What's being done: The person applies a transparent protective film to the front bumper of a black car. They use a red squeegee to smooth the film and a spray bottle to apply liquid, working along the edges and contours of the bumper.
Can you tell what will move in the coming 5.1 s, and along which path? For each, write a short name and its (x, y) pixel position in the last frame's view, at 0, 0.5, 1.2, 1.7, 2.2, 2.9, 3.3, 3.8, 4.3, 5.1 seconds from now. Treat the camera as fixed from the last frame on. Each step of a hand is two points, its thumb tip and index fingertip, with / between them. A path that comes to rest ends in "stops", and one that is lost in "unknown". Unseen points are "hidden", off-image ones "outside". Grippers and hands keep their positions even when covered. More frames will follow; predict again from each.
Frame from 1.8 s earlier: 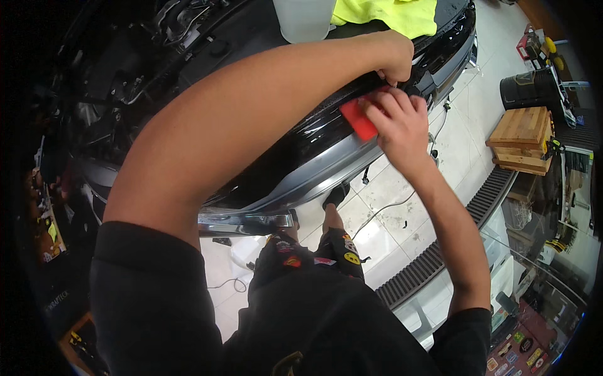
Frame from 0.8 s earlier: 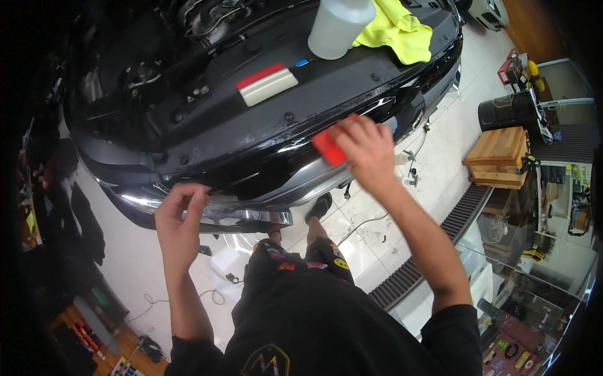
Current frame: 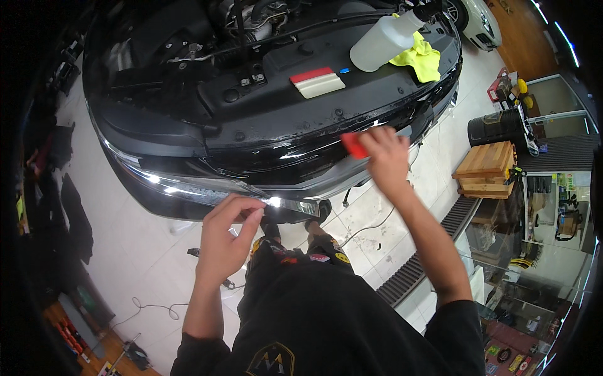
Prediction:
red squeegee: (357, 144) (304, 161) (361, 144) (400, 124) (256, 186) (277, 179) (294, 178) (286, 176) (294, 183) (296, 178)
left hand: (258, 213)/(260, 206) (249, 227)/(251, 216) (308, 190)/(309, 178) (255, 213)/(257, 202) (215, 193)/(218, 184) (214, 184)/(217, 175) (264, 161)/(263, 152) (257, 154)/(259, 156) (259, 179)/(261, 170) (259, 163)/(261, 158)
right hand: (369, 150)/(362, 139) (326, 164)/(316, 148) (371, 147)/(366, 133) (407, 135)/(402, 115) (266, 198)/(254, 171) (287, 187)/(274, 166) (304, 187)/(286, 165) (287, 186)/(282, 166) (286, 198)/(285, 174) (290, 194)/(288, 174)

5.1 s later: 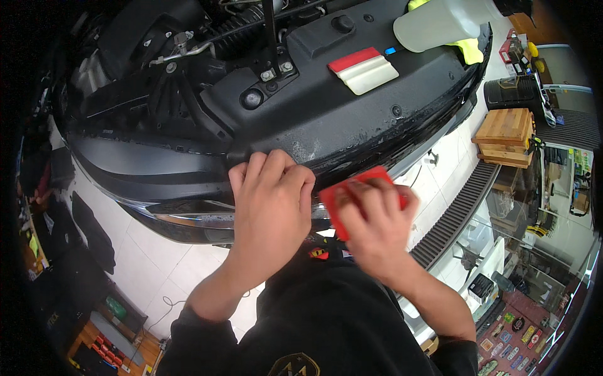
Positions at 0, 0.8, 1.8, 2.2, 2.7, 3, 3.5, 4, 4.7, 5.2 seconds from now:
red squeegee: (351, 200) (345, 185) (411, 146) (445, 130) (424, 132) (448, 121) (338, 212) (317, 204) (318, 204) (432, 195)
left hand: (304, 188)/(307, 183) (307, 180)/(308, 174) (308, 179)/(297, 173) (346, 171)/(338, 162) (365, 152)/(362, 146) (364, 151)/(363, 143) (267, 240)/(257, 234) (272, 239)/(264, 233) (281, 230)/(272, 221) (293, 192)/(294, 173)
right hand: (344, 218)/(342, 198) (343, 195)/(339, 179) (406, 150)/(401, 139) (440, 140)/(441, 125) (420, 146)/(416, 132) (445, 123)/(441, 109) (351, 209)/(333, 192) (333, 203)/(320, 191) (330, 203)/(321, 189) (447, 199)/(437, 185)

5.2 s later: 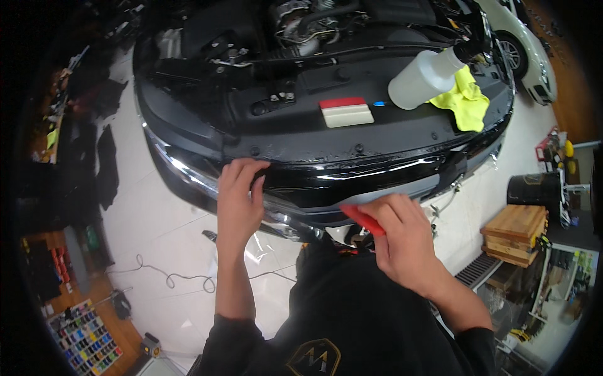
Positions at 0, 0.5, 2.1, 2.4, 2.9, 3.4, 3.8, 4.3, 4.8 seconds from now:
red squeegee: (363, 219) (415, 331) (544, 210) (541, 206) (517, 260) stops
translucent spray bottle: (426, 77) (426, 77) (426, 77) (426, 77) (426, 77) (426, 77) (426, 77) (482, 92) (502, 203)
left hand: (260, 180)/(265, 166) (255, 185)/(264, 167) (479, 190)/(477, 180) (493, 189)/(490, 177) (478, 180)/(468, 169) (465, 161)/(458, 157) (464, 174)/(455, 171) (463, 206)/(459, 200) (450, 169)/(445, 165)
right hand: (380, 231)/(365, 207) (460, 327)/(455, 331) (526, 166)/(525, 151) (562, 172)/(565, 171) (530, 172)/(530, 165) (476, 139)/(475, 131) (475, 132)/(465, 107) (521, 48)/(520, 27) (488, 182)/(481, 172)

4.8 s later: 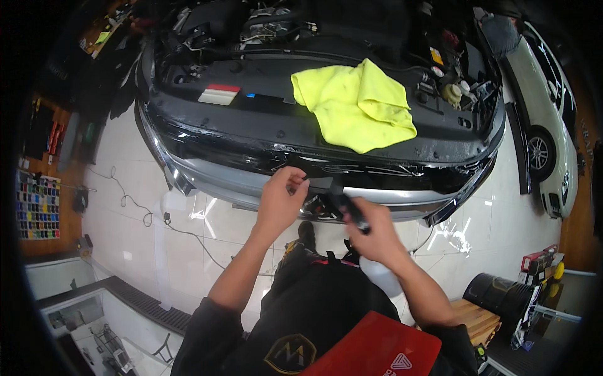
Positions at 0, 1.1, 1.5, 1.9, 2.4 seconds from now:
translucent spray bottle: (375, 263) (407, 247) (433, 247) (482, 203) (442, 68)
left hand: (305, 184)/(302, 177) (362, 173)/(363, 167) (381, 172)/(378, 167) (395, 178)/(396, 169) (399, 180)/(402, 173)
right hand: (349, 221)/(347, 205) (393, 228)/(388, 197) (439, 234)/(438, 204) (500, 183)/(500, 149) (474, 18)/outside

